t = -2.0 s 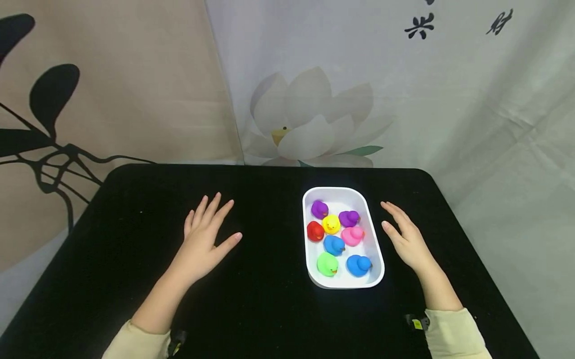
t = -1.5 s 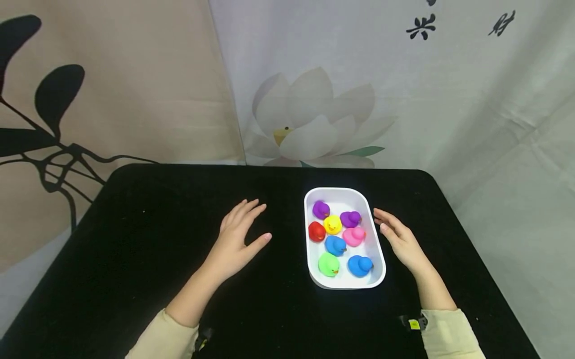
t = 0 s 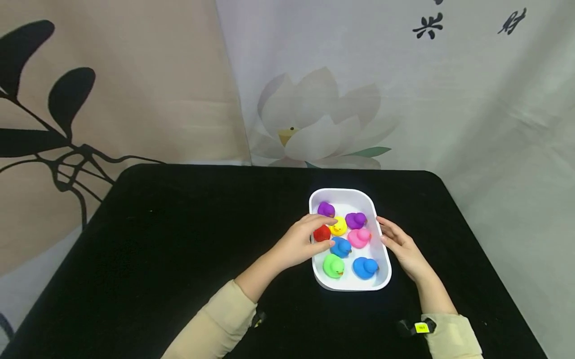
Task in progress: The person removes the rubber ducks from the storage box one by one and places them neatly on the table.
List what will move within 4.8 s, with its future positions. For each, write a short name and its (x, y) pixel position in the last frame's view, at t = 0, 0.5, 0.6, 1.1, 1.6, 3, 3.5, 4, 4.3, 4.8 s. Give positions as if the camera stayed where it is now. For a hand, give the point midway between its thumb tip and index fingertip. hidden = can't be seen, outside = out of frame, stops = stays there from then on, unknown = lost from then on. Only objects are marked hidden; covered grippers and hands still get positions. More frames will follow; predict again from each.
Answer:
blue rubber duck: (341, 247) (341, 247) (341, 247) (343, 247) (343, 247) (340, 232) (322, 225) (303, 216) (294, 214) (286, 213)
left hand: (330, 233) (343, 240) (345, 241) (345, 245) (344, 248) (340, 232) (324, 224) (304, 216) (294, 213) (285, 212)

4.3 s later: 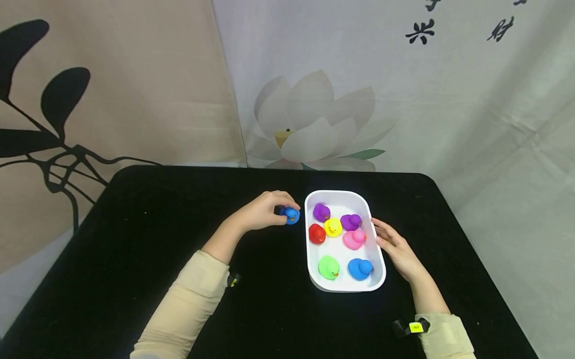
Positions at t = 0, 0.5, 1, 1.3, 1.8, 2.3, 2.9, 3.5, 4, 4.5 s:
blue rubber duck: (289, 215) (281, 215) (279, 218) stops
left hand: (290, 214) (281, 214) (278, 217) (277, 217) (276, 217) (282, 212) (312, 232) (332, 258) (332, 266) (331, 269)

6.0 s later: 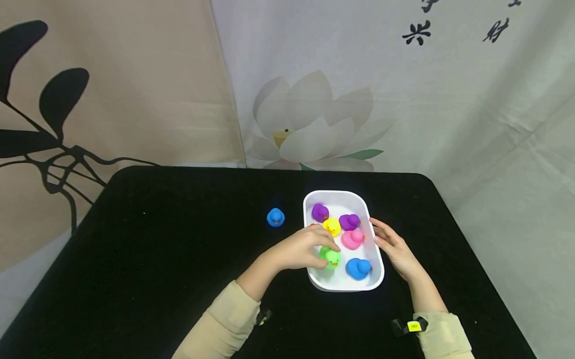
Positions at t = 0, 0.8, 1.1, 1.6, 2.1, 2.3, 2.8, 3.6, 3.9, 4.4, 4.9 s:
green rubber duck: (330, 258) (314, 239) (301, 232) (282, 222) (268, 215) (264, 216) (258, 216) stops
left hand: (329, 257) (312, 239) (300, 232) (279, 223) (264, 216) (260, 215) (254, 215) (252, 216) (251, 217) (252, 215) (256, 211)

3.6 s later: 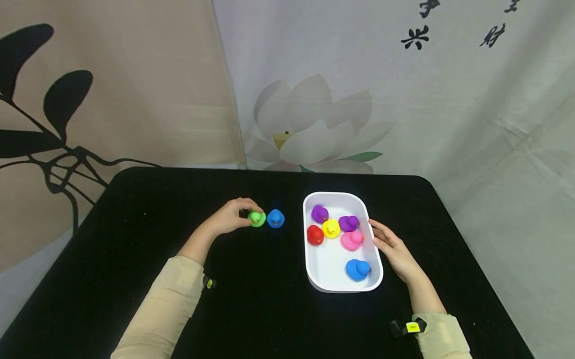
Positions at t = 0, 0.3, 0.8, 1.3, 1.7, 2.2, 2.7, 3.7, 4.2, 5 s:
left hand: (252, 217) (252, 217) (252, 216) (256, 212) (271, 215) (291, 222) (307, 228) (314, 234) stops

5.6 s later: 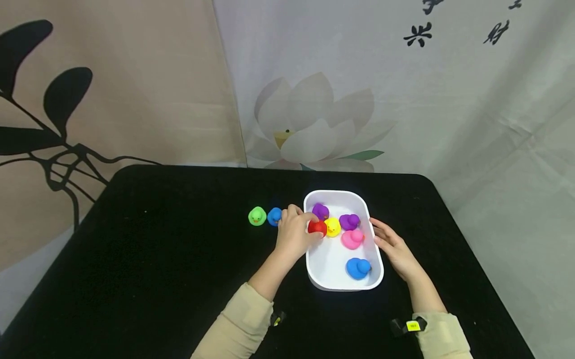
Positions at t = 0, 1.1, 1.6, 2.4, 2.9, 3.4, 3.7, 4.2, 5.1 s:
red rubber duck: (317, 228) (310, 216) (291, 214) (259, 214) (245, 213) (238, 214) stops
left hand: (314, 227) (306, 216) (288, 212) (255, 212) (240, 212) (234, 213) stops

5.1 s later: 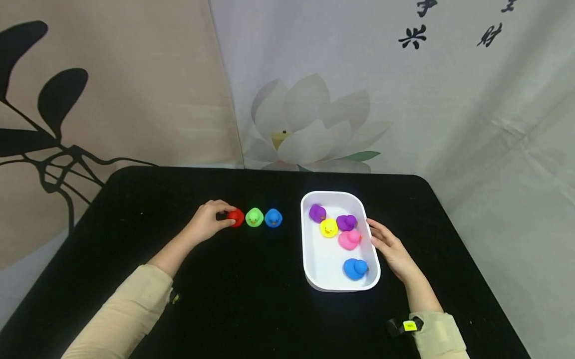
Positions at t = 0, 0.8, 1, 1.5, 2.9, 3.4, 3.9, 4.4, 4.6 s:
left hand: (230, 216) (241, 207) (254, 209) (285, 223) (352, 258) (357, 260) (357, 265) stops

